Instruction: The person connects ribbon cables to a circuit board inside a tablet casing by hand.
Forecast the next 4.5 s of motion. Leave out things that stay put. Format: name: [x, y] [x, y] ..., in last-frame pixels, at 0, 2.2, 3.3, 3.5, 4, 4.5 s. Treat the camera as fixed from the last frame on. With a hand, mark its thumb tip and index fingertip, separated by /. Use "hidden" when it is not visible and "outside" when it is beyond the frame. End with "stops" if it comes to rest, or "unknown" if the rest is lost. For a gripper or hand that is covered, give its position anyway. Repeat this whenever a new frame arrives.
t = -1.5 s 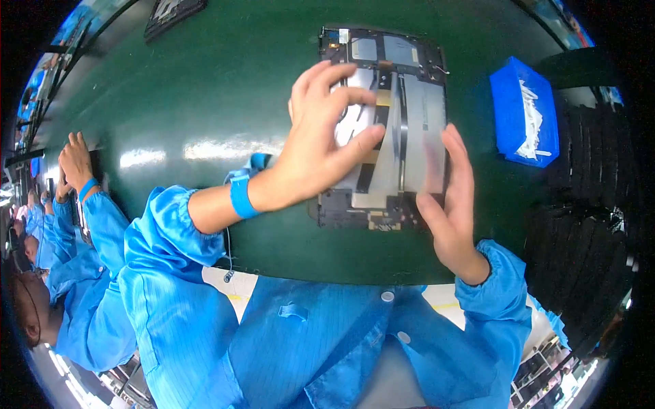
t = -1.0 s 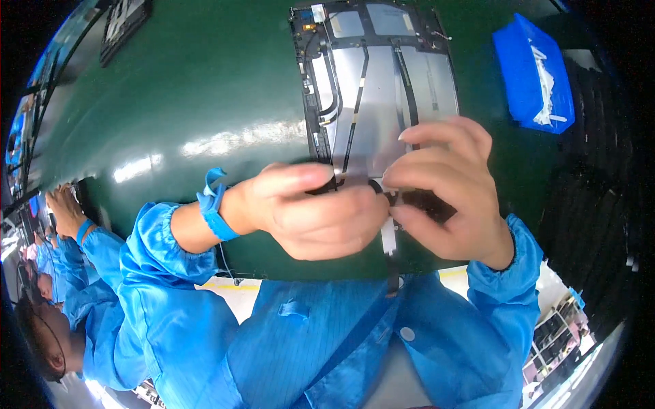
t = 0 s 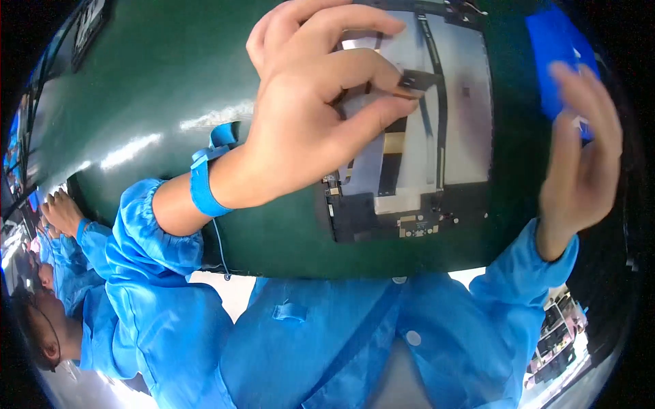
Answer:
wide black ribbon cable: [397, 121] [386, 106] stops
narrow black ribbon cable: [441, 100] [467, 117] [437, 99] [443, 99] [435, 96] [393, 82]
left hand: [374, 91]/[385, 69] [449, 124]/[449, 118] [366, 108]/[367, 77] [369, 107]/[372, 70] [352, 108]/[352, 58] [345, 86]/[320, 2]

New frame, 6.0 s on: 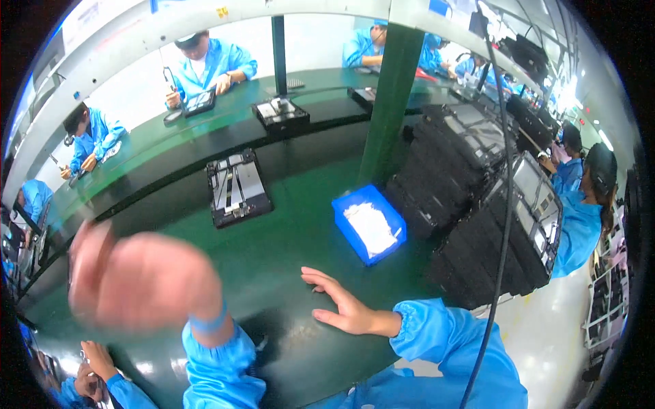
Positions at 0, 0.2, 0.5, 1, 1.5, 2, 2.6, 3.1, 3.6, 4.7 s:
right hand: [315, 314]/[306, 275] [309, 319]/[296, 284] [312, 325]/[299, 291] [309, 329]/[293, 296] [312, 330]/[295, 298] [311, 330]/[293, 299] stops

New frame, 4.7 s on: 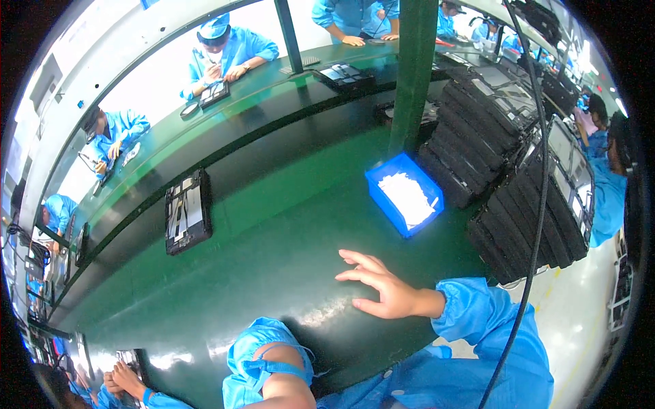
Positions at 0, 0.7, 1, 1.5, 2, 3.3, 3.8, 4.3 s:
black tablet casing with silver panel: [389, 115] [389, 115] [389, 115] [389, 115] [389, 115] [389, 115] [351, 138] [343, 135]
right hand: [356, 302]/[339, 278] [355, 302]/[338, 278] [355, 303]/[338, 281] [363, 300]/[344, 278] [360, 300]/[342, 282] [346, 297]/[333, 287] [342, 301]/[335, 298] [342, 300]/[335, 296]

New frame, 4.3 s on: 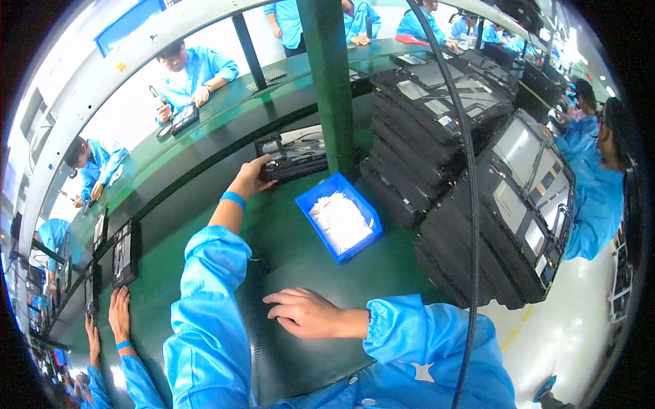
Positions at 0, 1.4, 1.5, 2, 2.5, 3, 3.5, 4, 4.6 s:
black tablet casing with silver panel: [295, 153] [269, 304] stops
wide black ribbon cable: hidden [263, 306] [263, 306] [263, 305] [262, 306] [275, 360] [279, 346] [268, 303] [270, 304]
left hand: [271, 156]/[273, 165] [228, 257]/[226, 253] [246, 284]/[237, 281] [275, 329]/[262, 317] [272, 336]/[264, 327] [267, 342]/[265, 342] [271, 354]/[272, 351] [268, 312]/[261, 307] [269, 307]/[261, 304]
right hand: [281, 320]/[275, 316] [297, 294]/[284, 270] [300, 293]/[285, 272] [300, 304]/[283, 298] [293, 310]/[279, 305] [294, 314]/[280, 308] [297, 338]/[285, 334] [347, 213]/[349, 198] [301, 359]/[292, 350]

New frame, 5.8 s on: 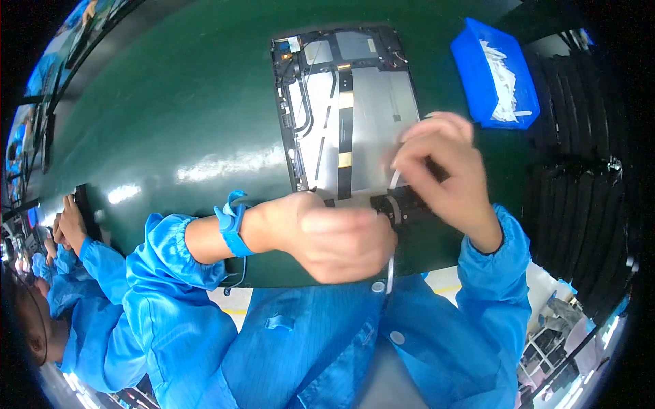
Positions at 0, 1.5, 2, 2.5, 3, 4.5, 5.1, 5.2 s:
narrow black ribbon cable: [393, 235] [382, 138] [379, 140] [386, 141] [381, 115] hidden hidden hidden
left hand: [365, 231]/[375, 227] [371, 143]/[369, 137] [368, 145]/[365, 139] [368, 138]/[366, 130] [372, 132]/[370, 71] outside [345, 44]/[357, 44] [343, 41]/[354, 42]
right hand: [404, 163]/[407, 158] [396, 207]/[393, 195] [396, 209]/[392, 195] [398, 208]/[395, 197] [379, 227]/[391, 194] [363, 129]/[359, 98] [363, 142]/[354, 126] [363, 143]/[354, 127]

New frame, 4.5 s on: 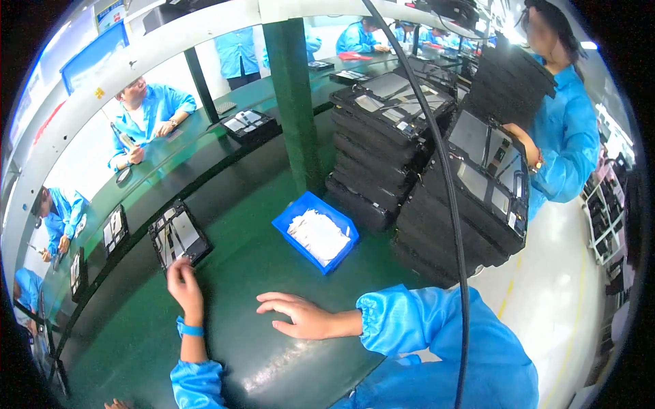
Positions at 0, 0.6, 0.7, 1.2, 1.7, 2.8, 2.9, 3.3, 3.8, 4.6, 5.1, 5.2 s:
left hand: [183, 265]/[186, 261] [240, 281]/[245, 276] stops
right hand: [275, 324]/[261, 310] [281, 330]/[270, 326] [281, 331]/[270, 326] [282, 334]/[272, 329] [281, 332]/[272, 329] [284, 334]/[275, 332] [284, 334]/[276, 332] [284, 338]/[278, 336] stops

